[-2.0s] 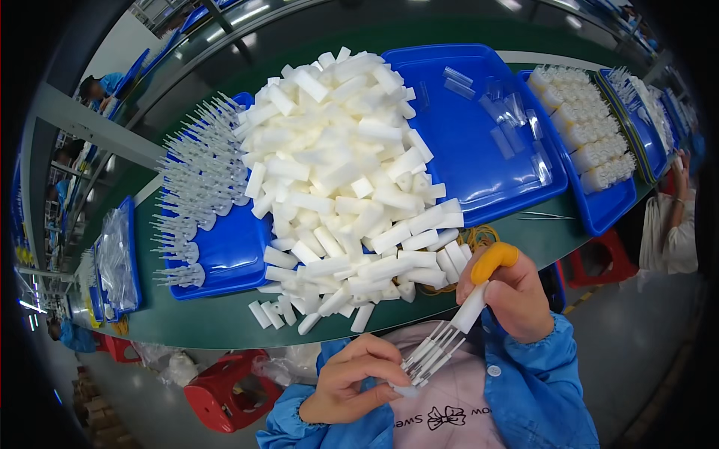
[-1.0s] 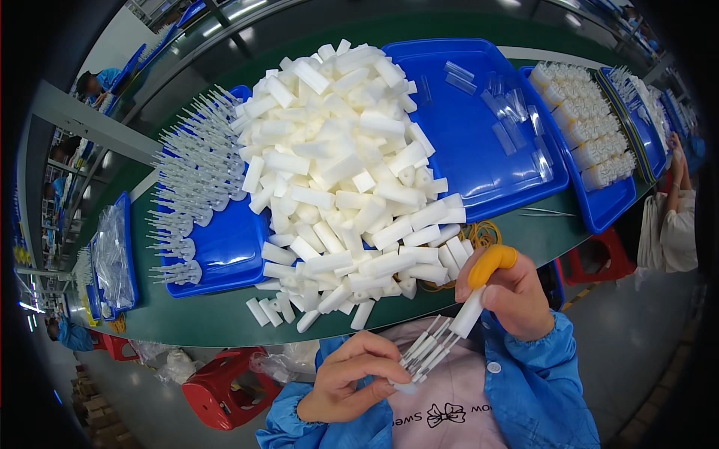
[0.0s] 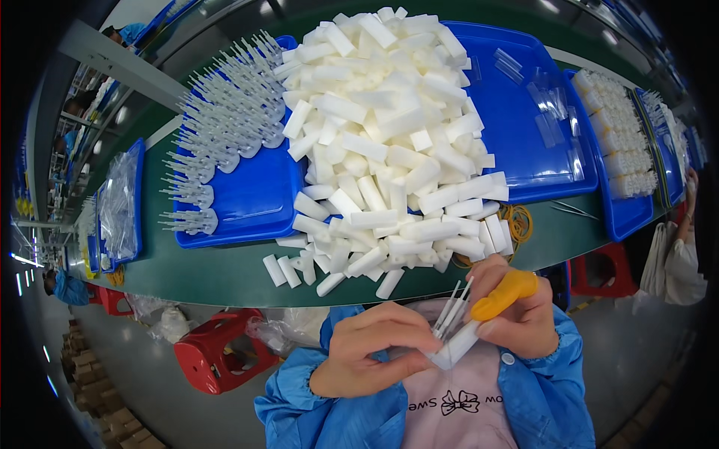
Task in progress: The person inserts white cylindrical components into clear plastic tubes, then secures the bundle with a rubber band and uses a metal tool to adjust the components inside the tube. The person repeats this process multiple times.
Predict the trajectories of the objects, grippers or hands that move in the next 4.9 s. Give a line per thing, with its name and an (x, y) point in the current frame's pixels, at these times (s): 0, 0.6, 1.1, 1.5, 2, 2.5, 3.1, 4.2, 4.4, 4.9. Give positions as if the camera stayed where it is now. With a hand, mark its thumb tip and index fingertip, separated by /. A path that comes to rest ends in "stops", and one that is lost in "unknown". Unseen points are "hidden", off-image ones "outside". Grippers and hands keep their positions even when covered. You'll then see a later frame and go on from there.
white plastic pronged holder: (449, 331) (367, 296) (425, 319) (428, 322) (430, 322) (425, 331) (382, 315) (417, 356) (424, 357) (425, 340)
white foam piece: (461, 342) (378, 292) (436, 322) (440, 327) (443, 331) (437, 342) hidden hidden hidden hidden
white foam piece: hidden hidden (473, 241) (467, 254) (451, 280) (441, 307) (391, 308) (427, 359) (434, 361) hidden
white foam piece: hidden hidden hidden hidden hidden hidden hidden (460, 290) (462, 303) (440, 333)
left hand: (430, 362)/(438, 338) (360, 329)/(337, 305) (404, 350)/(411, 343) (402, 356)/(416, 348) (405, 359)/(421, 354) (397, 374)/(419, 370) (363, 339)/(350, 321) (392, 391)/(394, 385) (394, 389)/(400, 383) (397, 374)/(405, 369)
right hand: (475, 334)/(476, 315) (438, 253)/(438, 225) (479, 239)/(474, 193) (470, 254)/(467, 217) (451, 254)/(440, 245) (446, 288)/(442, 273) (399, 317)/(397, 280) (482, 280)/(464, 250) (482, 285)/(464, 265) (458, 321)/(447, 299)

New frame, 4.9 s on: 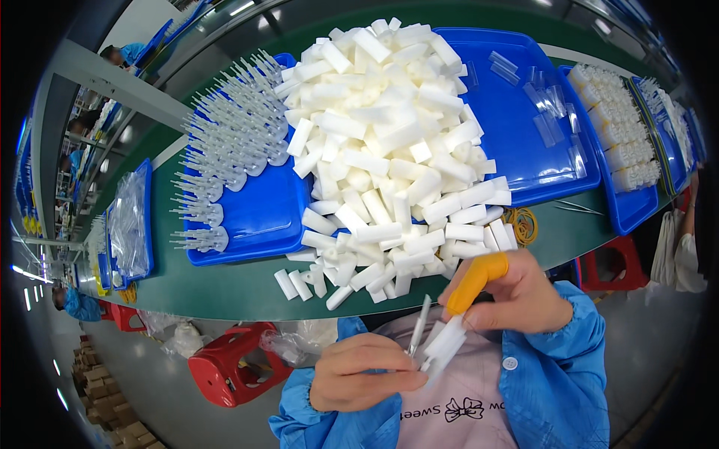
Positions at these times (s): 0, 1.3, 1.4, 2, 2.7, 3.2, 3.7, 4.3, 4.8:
white plastic pronged holder: (434, 346) (397, 328) (421, 338) (440, 349) (446, 337) (443, 328) (319, 311) (334, 312) (392, 326)
white foam piece: (447, 338) (401, 323) (426, 338) hidden hidden hidden hidden hidden hidden
white foam piece: hidden (493, 274) (505, 260) (474, 297) (455, 338) (449, 337) hidden hidden hidden
left hand: (408, 380)/(414, 375) (381, 353)/(367, 336) (398, 369)/(389, 351) (416, 378)/(412, 368) (423, 363)/(415, 342) (419, 351)/(412, 333) (319, 336)/(294, 331) (330, 341)/(304, 332) (374, 357)/(375, 353)
right hand: (464, 326)/(452, 305) (500, 283)/(500, 255) (520, 266)/(514, 232) (495, 298)/(479, 276) (469, 335)/(454, 297) (459, 339)/(442, 299) (419, 292)/(405, 279) (431, 291)/(415, 277) (497, 261)/(481, 246)

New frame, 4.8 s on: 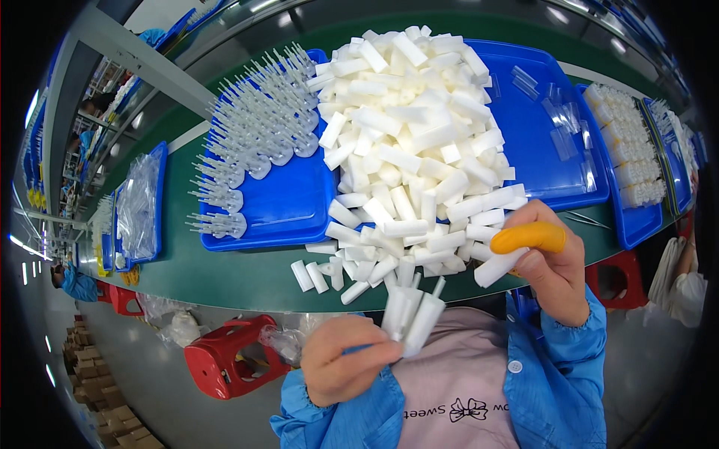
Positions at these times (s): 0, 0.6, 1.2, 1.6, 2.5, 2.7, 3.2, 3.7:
white plastic pronged holder: (411, 320) (444, 327) (461, 325) (409, 298) (422, 303) (420, 304) (491, 302) (495, 303)
white foam piece: (500, 265) (465, 311) hidden hidden hidden hidden hidden hidden
clear plastic tube: hidden hidden hidden hidden (568, 155) (585, 162) (550, 279) (536, 271)
left hand: (390, 351)/(395, 345) (416, 362)/(430, 360) (453, 366)/(422, 292) (416, 340)/(373, 284) (421, 338)/(392, 303) (419, 332)/(397, 296) (468, 328)/(473, 276) (467, 331)/(481, 281)
right hand: (516, 258)/(503, 244) (473, 297)/(470, 285) (469, 345)/(465, 302) (576, 171)/(590, 138) (560, 167)/(568, 147) (576, 164)/(579, 145) (566, 285)/(568, 265) (552, 282)/(553, 258)

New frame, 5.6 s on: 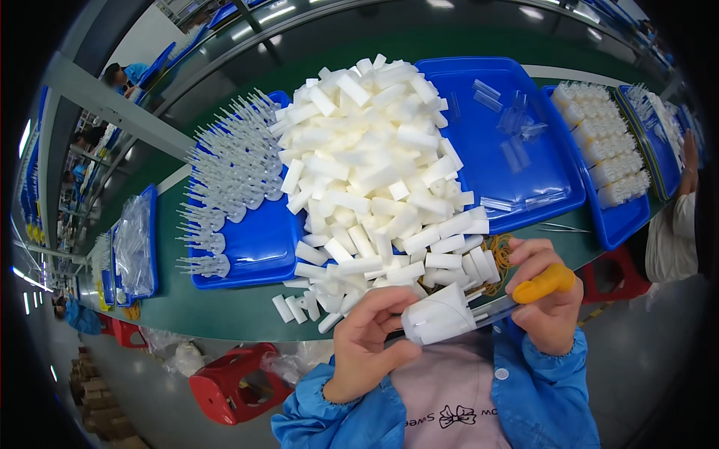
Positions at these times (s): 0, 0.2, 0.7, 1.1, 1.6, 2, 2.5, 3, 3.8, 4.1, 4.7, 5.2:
white plastic pronged holder: (438, 317) (450, 324) (438, 311) (414, 298) (421, 298) (437, 312) (438, 313) (445, 313) (440, 298) (447, 303) stops
clear plastic tube: (490, 312) (467, 323) hidden hidden hidden hidden hidden hidden hidden hidden hidden hidden
clear plastic tube: (544, 199) (544, 199) (544, 199) (538, 200) (551, 215) (517, 288) (509, 282) (494, 292) (490, 281) (493, 281) (468, 313) (468, 308)
left hand: (425, 349)/(412, 301) (433, 362)/(422, 314) (422, 342)/(407, 295) (400, 330)/(383, 285) (406, 331)/(390, 286) (423, 346)/(401, 303) (429, 350)/(405, 309) (433, 348)/(413, 305) (429, 333)/(405, 289) (429, 339)/(418, 298) (434, 346)/(415, 303) (436, 342)/(417, 301)
right hand: (510, 312)/(515, 291) (493, 331)/(498, 310) (510, 291)/(513, 254) (538, 229)/(529, 200) (546, 228)/(543, 205) (516, 293)/(524, 259) (521, 265)/(526, 259) (498, 283)/(510, 271) (494, 288)/(502, 265) (508, 288)/(515, 262) (481, 324)/(495, 305) (480, 315)/(489, 296)

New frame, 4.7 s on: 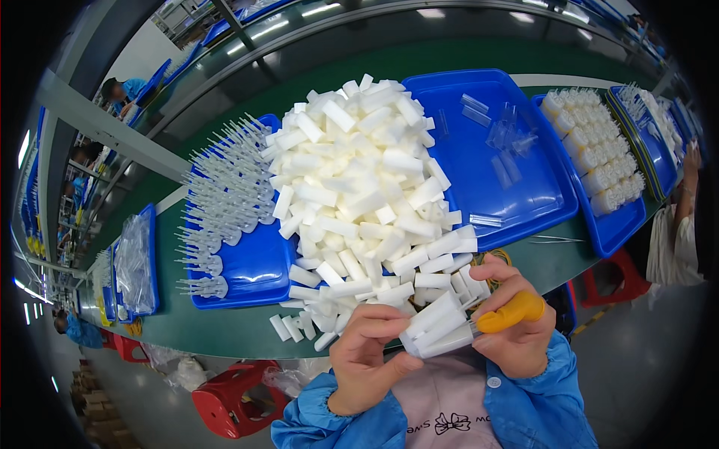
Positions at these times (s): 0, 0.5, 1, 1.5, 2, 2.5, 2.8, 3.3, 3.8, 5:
white plastic pronged holder: (438, 327) (440, 324) (424, 309) (432, 312) (441, 316) (445, 314) (453, 317) (443, 314) (451, 327) (433, 311)
clear plastic tube: (485, 221) (485, 221) (487, 217) (510, 251) (485, 289) (479, 301) (475, 309) (489, 301) (461, 330) hidden
left hand: (423, 364)/(403, 324) (426, 359)/(406, 322) (405, 342)/(384, 303) (418, 346)/(394, 311) (432, 347)/(412, 311) (431, 353)/(442, 317) (437, 350)/(433, 316) (430, 349)/(414, 300) (439, 362)/(421, 321) (420, 349)/(395, 306)
right hand: (469, 342)/(482, 324) (468, 334)/(475, 316) (486, 221)/(481, 204) (518, 244)/(513, 210) (493, 274)/(490, 267) (494, 292)/(496, 276) (492, 296)/(489, 271) (499, 306)/(509, 282) (476, 342)/(487, 321) (534, 254)/(542, 219)

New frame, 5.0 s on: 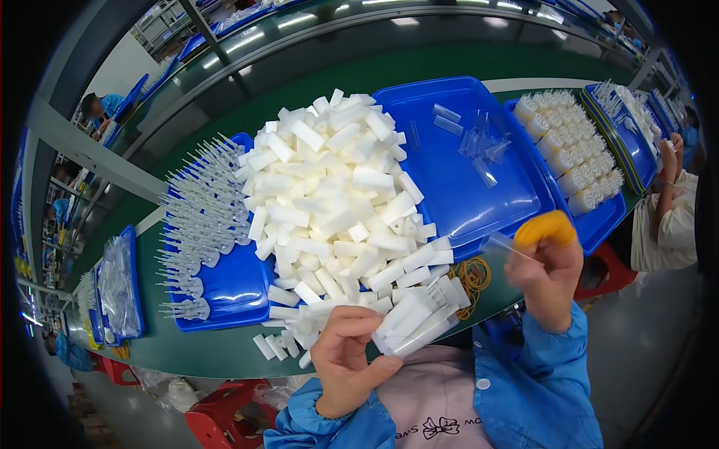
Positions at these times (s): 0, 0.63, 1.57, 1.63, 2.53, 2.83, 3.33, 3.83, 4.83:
white plastic pronged holder: (411, 326) (431, 331) (419, 315) (420, 316) (429, 343) (414, 330) (412, 323) (428, 334) (437, 326)
clear plastic tube: (506, 247) (476, 304) (463, 291) (468, 296) (444, 342) hidden hidden hidden hidden
clear plastic tube: (484, 172) (484, 172) (484, 172) (484, 172) (484, 172) (484, 172) (496, 244) (490, 288) (475, 311)
left hand: (401, 363)/(373, 323) (422, 365)/(400, 334) (414, 355)/(389, 316) (413, 359)/(388, 318) (421, 382)/(394, 340) (408, 370)/(375, 328) (409, 363)/(373, 330) (422, 372)/(390, 351) (424, 366)/(429, 332)
right hand: (510, 262)/(517, 228) (476, 312)/(484, 263) (485, 310)/(486, 259) (483, 315)/(484, 272) (459, 356)/(469, 332) (493, 197)/(497, 181) (508, 244)/(498, 223) (506, 290)/(504, 265) (494, 308)/(494, 282)

